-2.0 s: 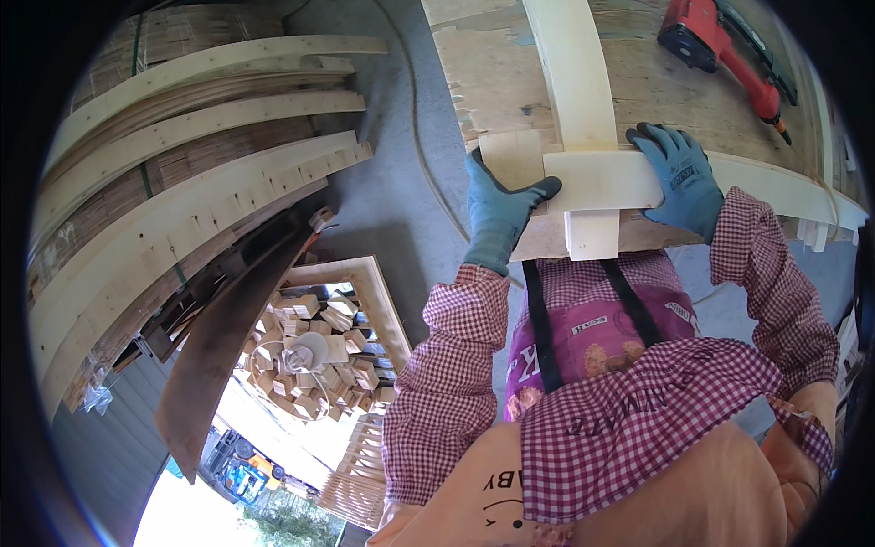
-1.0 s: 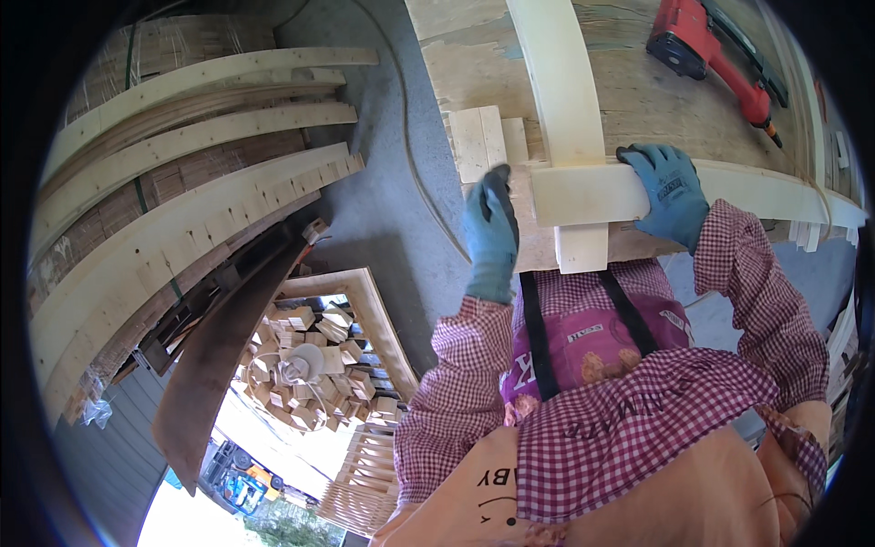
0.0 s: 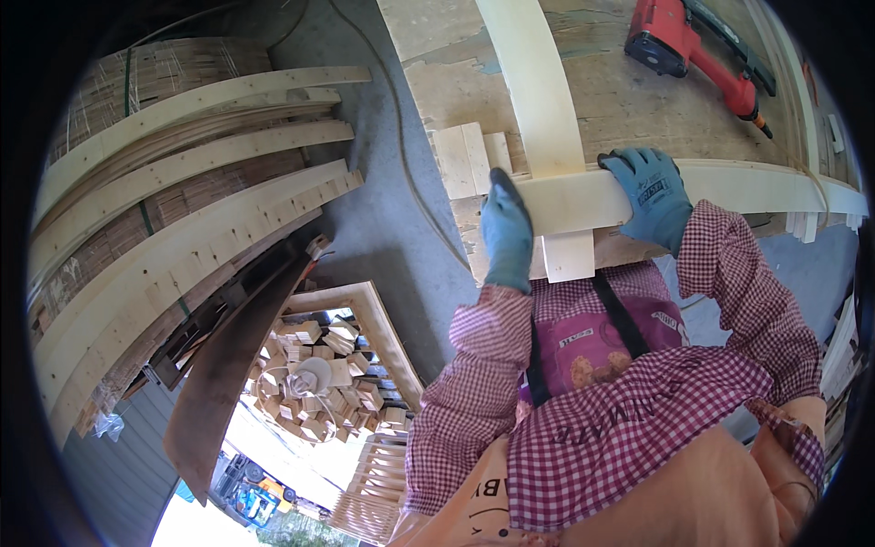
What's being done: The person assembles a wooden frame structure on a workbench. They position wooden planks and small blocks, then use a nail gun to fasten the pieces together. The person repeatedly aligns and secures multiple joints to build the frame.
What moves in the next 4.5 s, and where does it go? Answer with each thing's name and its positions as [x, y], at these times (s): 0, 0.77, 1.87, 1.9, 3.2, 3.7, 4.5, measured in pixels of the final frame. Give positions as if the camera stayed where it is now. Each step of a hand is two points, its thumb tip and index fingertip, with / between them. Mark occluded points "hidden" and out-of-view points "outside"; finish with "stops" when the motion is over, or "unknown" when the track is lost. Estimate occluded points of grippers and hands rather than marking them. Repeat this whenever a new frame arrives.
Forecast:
red pneumatic nail gun: [681, 45] [674, 40] [689, 218] [683, 219] [678, 275] [709, 370] [725, 385]
stepped wooden spacer block: [468, 159] [468, 159] [468, 159] [468, 159] [468, 159] [461, 149] [671, 91]
long pale wooden plank: [718, 185] [709, 185] [738, 151] stops
left hand: [502, 182]/[504, 186] [497, 179]/[492, 179] [503, 166]/[504, 172] [504, 166]/[505, 173] [500, 159]/[488, 162] [486, 164]/[418, 143] [690, 118]/[635, 67]
right hand: [624, 217]/[607, 161] [685, 79]/[708, 36] [701, 287]/[694, 282] [692, 290]/[686, 287] [673, 336]/[679, 293] [685, 372]/[704, 355] [715, 387]/[721, 380]

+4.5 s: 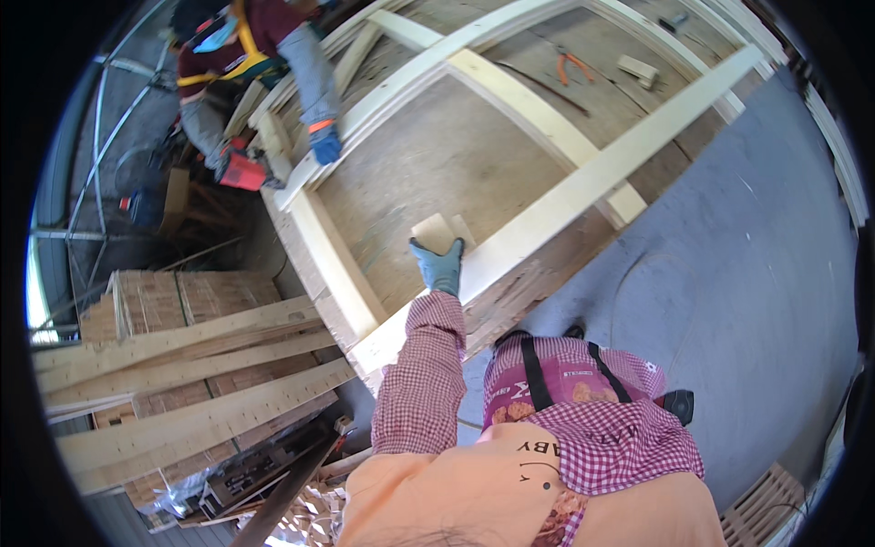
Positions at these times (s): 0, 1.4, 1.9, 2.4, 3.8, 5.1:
red pneumatic nail gun: [675, 406] [672, 199] [674, 191] [664, 155] [671, 180] [671, 180]
stepped wooden spacer block: [442, 234] [482, 215] stops
left hand: [457, 242]/[411, 240] [614, 227]/[602, 233] [616, 228]/[607, 229] [616, 224]/[605, 226] [567, 227]/[546, 198] [569, 230]/[547, 199]
right hand: [664, 415]/[681, 402] [687, 223]/[682, 207] [691, 218]/[683, 198] [682, 181]/[671, 166] [671, 193]/[666, 185] [682, 206]/[676, 197]

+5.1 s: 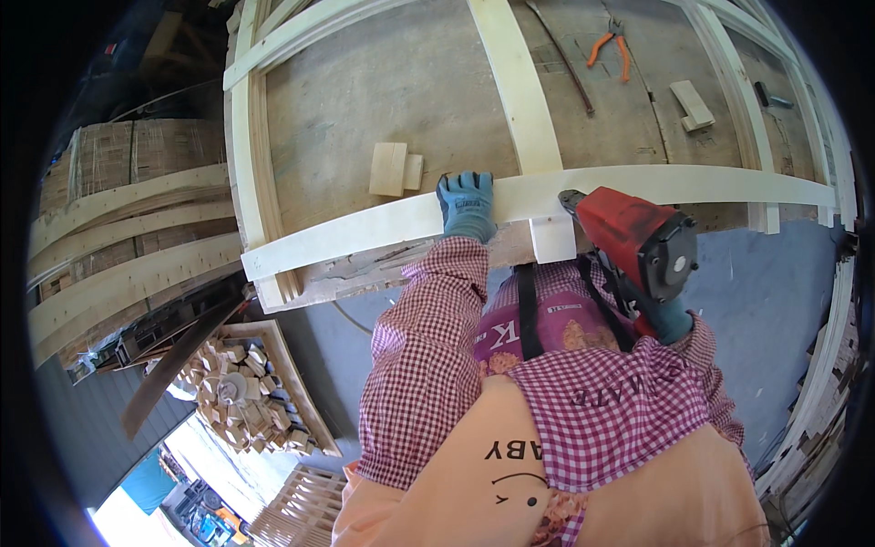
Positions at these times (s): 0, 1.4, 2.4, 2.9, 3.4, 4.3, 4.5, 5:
red pneumatic nail gun: [637, 243] [644, 224] [647, 247] [675, 328] [693, 384] [734, 378] [746, 365] [768, 336]
stepped wooden spacer block: [394, 170] [394, 170] [394, 170] [393, 170] [426, 123] [739, 150] [766, 140] [773, 140]
left hand: [489, 222]/[484, 178] [490, 222]/[485, 178] [492, 222]/[483, 178] [410, 176]/[362, 152] [437, 120]/[403, 116] [750, 131]/[733, 141] [778, 142]/[755, 141] [748, 234]/[732, 227]
right hand: [627, 278]/[629, 264] [640, 259]/[638, 247] [644, 276]/[647, 246] [657, 353]/[667, 340] [629, 379]/[636, 369] [661, 350]/[661, 339] [712, 347]/[711, 341] [762, 340]/[762, 338]

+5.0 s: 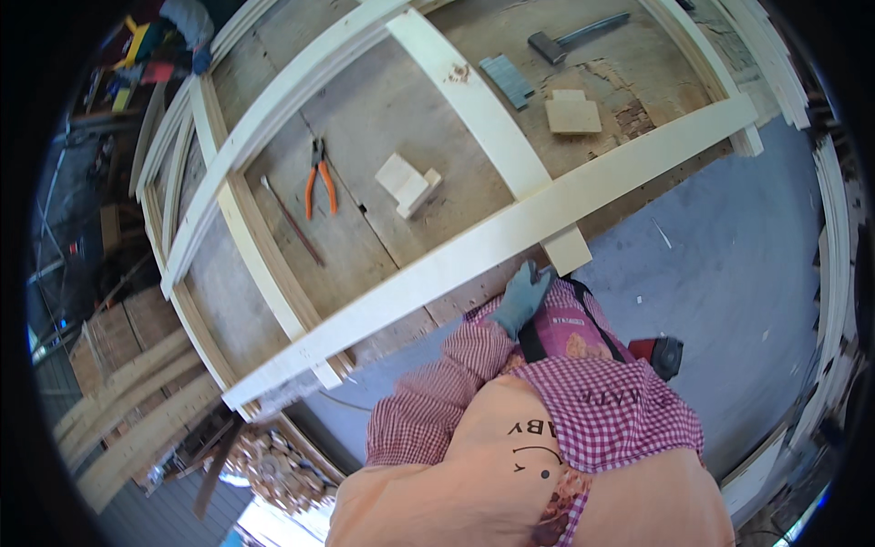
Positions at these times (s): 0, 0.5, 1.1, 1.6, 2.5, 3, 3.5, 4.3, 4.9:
red pneumatic nail gun: [658, 357] [676, 242] [642, 237] [642, 246] [662, 278] [642, 267] [637, 262] [640, 275] [636, 223]
left hand: [551, 274]/[536, 268] [558, 248]/[545, 252] [557, 245]/[544, 245] [560, 245]/[546, 247] [560, 274]/[546, 263] [561, 269]/[544, 258] [566, 275]/[550, 266] [501, 253]/[477, 214] [499, 252]/[477, 216]
right hand: [643, 368]/[650, 360] [676, 275]/[676, 263] [647, 269]/[640, 252] [652, 278]/[647, 260] [665, 318]/[662, 290] [650, 301]/[650, 275] [646, 299]/[638, 283] [642, 294]/[634, 279] [639, 258]/[640, 266]

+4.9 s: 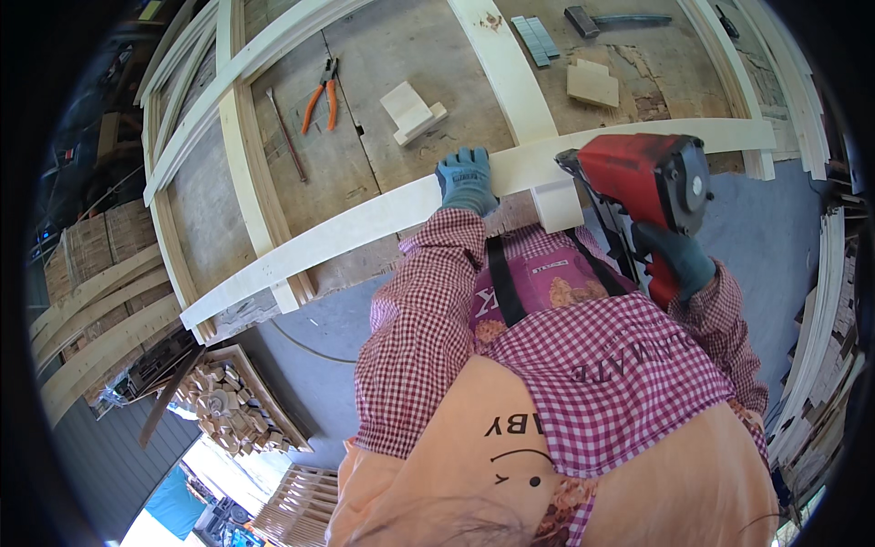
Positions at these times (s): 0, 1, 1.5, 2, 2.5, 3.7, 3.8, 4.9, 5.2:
red pneumatic nail gun: [643, 189] [636, 176] [629, 186] [616, 186] [598, 147] outside outside outside outside
left hand: [493, 198]/[479, 157] [496, 200]/[483, 159] [502, 200]/[489, 162] [505, 149]/[490, 161] [498, 163]/[486, 168] [492, 179]/[480, 172] stops
right hand: [640, 225]/[639, 236] [635, 215]/[633, 223] [621, 224]/[619, 207] [616, 231]/[613, 206] [611, 185]/[593, 167] outside outside outside outside

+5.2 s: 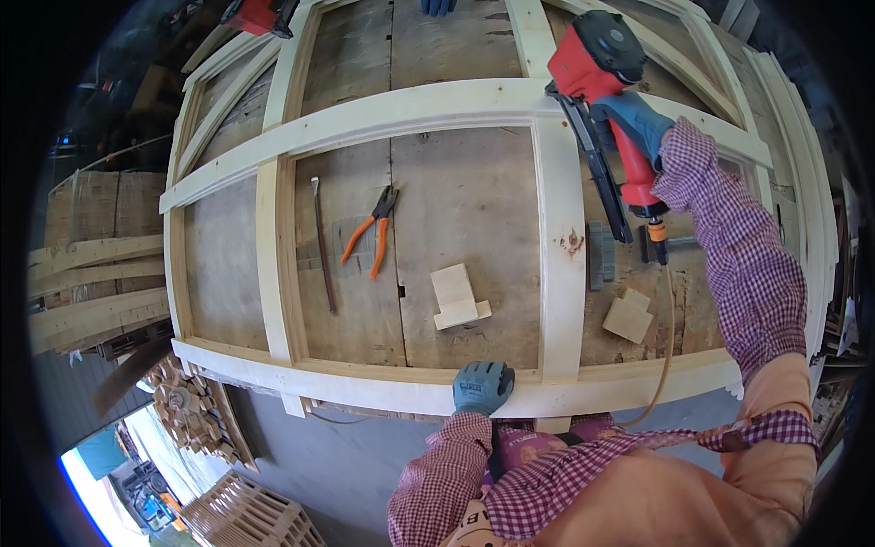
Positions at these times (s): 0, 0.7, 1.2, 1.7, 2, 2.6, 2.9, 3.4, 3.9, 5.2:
red pneumatic nail gun: [602, 85] [627, 98] [629, 95] [661, 264] [637, 328] [627, 374] [637, 363] [633, 339] [621, 329] [732, 471]
left hand: [508, 377]/[500, 371] [510, 378]/[503, 368] [507, 379]/[499, 366] [504, 379]/[498, 366] [502, 379]/[495, 368] [502, 399]/[495, 384] [502, 398]/[495, 382] [500, 387]/[494, 374] [504, 367]/[493, 363] [648, 383]/[649, 362]
right hand: [591, 104]/[593, 114] [622, 116]/[622, 124] [622, 120]/[622, 130] [657, 303]/[650, 291] [631, 366]/[623, 340] [630, 366]/[620, 343] [630, 366]/[620, 346] [626, 385]/[622, 353] [620, 370]/[623, 374] [719, 485]/[724, 474]

